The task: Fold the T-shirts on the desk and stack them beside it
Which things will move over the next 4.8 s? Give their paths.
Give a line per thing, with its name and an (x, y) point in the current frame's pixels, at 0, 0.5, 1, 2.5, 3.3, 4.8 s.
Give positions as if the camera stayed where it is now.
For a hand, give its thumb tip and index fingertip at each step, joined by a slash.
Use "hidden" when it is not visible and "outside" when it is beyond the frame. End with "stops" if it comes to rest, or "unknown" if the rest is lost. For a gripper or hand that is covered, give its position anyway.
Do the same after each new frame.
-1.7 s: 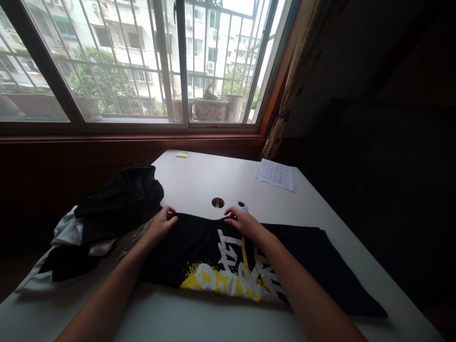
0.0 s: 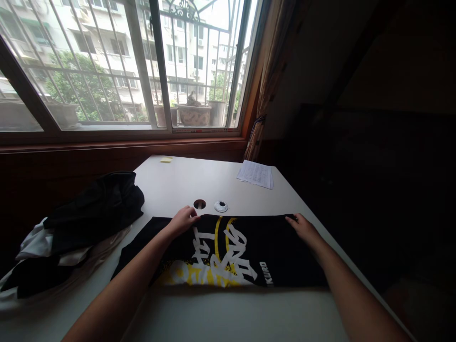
black T-shirt with white and yellow print: (224, 251) (223, 250) (224, 250) (230, 260) (230, 264) (235, 259)
left hand: (200, 216)/(198, 220) (204, 218)/(208, 212) (231, 242)/(232, 225) (129, 298)/(132, 279) (118, 303)/(123, 297) (193, 260)/(190, 236)
right hand: (286, 218)/(289, 221) (297, 225)/(297, 218) (259, 240)/(258, 224) (248, 265)/(244, 260) (210, 304)/(208, 307) (232, 257)/(229, 238)

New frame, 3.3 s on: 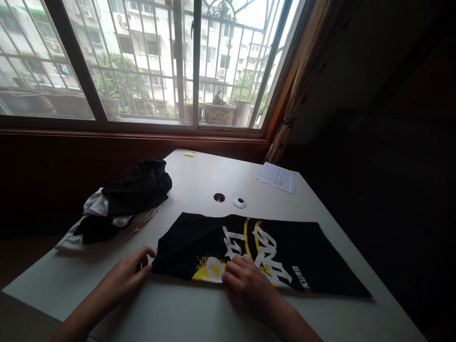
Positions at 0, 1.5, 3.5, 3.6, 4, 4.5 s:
black T-shirt with white and yellow print: (249, 252) (253, 250) (265, 258) (264, 259) (241, 255) (220, 251)
left hand: (155, 261)/(156, 259) (214, 243)/(211, 222) (189, 225)/(197, 223) stops
right hand: (228, 282)/(226, 284) (250, 248)/(247, 231) unknown

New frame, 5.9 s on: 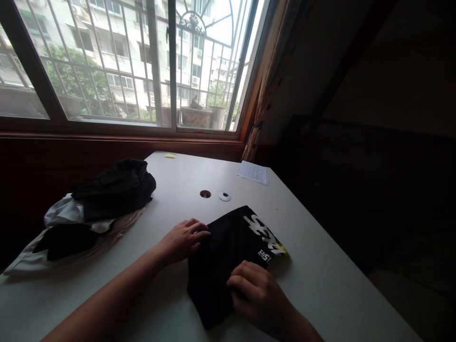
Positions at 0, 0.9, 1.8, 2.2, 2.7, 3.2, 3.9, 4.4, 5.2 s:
black T-shirt with white and yellow print: (232, 257) (230, 263) (229, 265) (230, 266) (231, 266) (228, 267) stops
left hand: (199, 243)/(212, 236) (180, 241)/(187, 245) (197, 249)/(207, 228) (194, 240)/(202, 227) (191, 240)/(206, 228) (191, 246)/(211, 235) (193, 247)/(209, 235) (190, 230)/(199, 220) (191, 233)/(186, 234)
right hand: (236, 288)/(230, 290) (219, 330)/(217, 332) (261, 280)/(256, 253) (217, 285)/(213, 250) (207, 318)/(196, 275) (263, 265)/(263, 242) (238, 216)/(241, 207) (241, 215)/(244, 207) (242, 219)/(239, 214)

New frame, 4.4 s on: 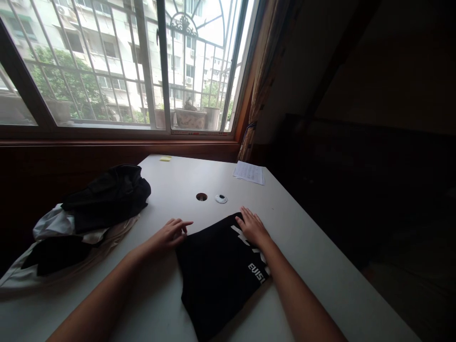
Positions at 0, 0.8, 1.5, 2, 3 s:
black T-shirt with white and yellow print: (222, 268) (223, 269) (223, 267) (221, 271) (238, 257)
left hand: (186, 236)/(195, 224) (187, 238)/(183, 240) (184, 240)/(182, 241) (183, 246)/(184, 246) (178, 235)/(180, 238)
right hand: (237, 218)/(241, 208) (238, 221)/(235, 216) (211, 332)/(211, 330) outside (292, 290)/(283, 292)

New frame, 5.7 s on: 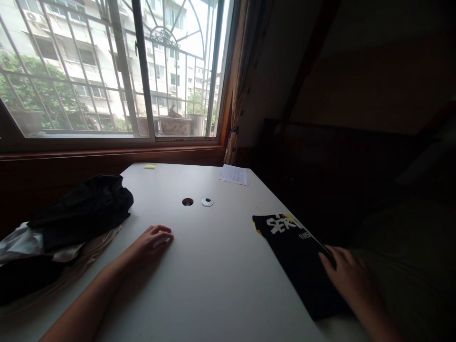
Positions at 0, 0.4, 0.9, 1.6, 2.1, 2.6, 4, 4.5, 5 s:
black T-shirt with white and yellow print: hidden (310, 259) (310, 249) (307, 251) (301, 240) stops
black T-shirt with grey stripes: (84, 211) (84, 211) (84, 211) (84, 211) (84, 211) (89, 205) (210, 252) (208, 242) (202, 253)
left hand: (167, 242)/(174, 239) (167, 242)/(174, 239) (168, 242)/(175, 238) (167, 243)/(175, 238) (161, 236)/(169, 231) (91, 218)/(84, 202) (184, 295)/(198, 277) (112, 246)/(121, 241) (168, 301)/(182, 268)

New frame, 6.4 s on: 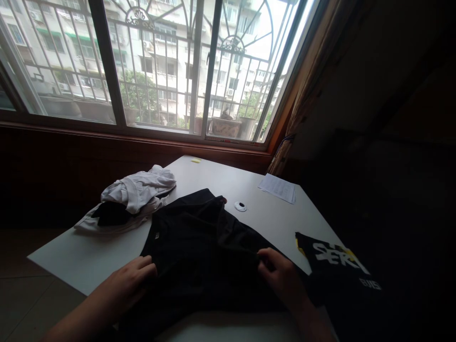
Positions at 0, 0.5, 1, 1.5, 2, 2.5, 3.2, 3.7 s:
black T-shirt with grey stripes: (207, 258) (226, 262) (226, 272) (222, 268) (217, 269) (217, 276) (227, 272) (225, 268)
left hand: (150, 282)/(158, 280) (109, 252)/(113, 252) unknown

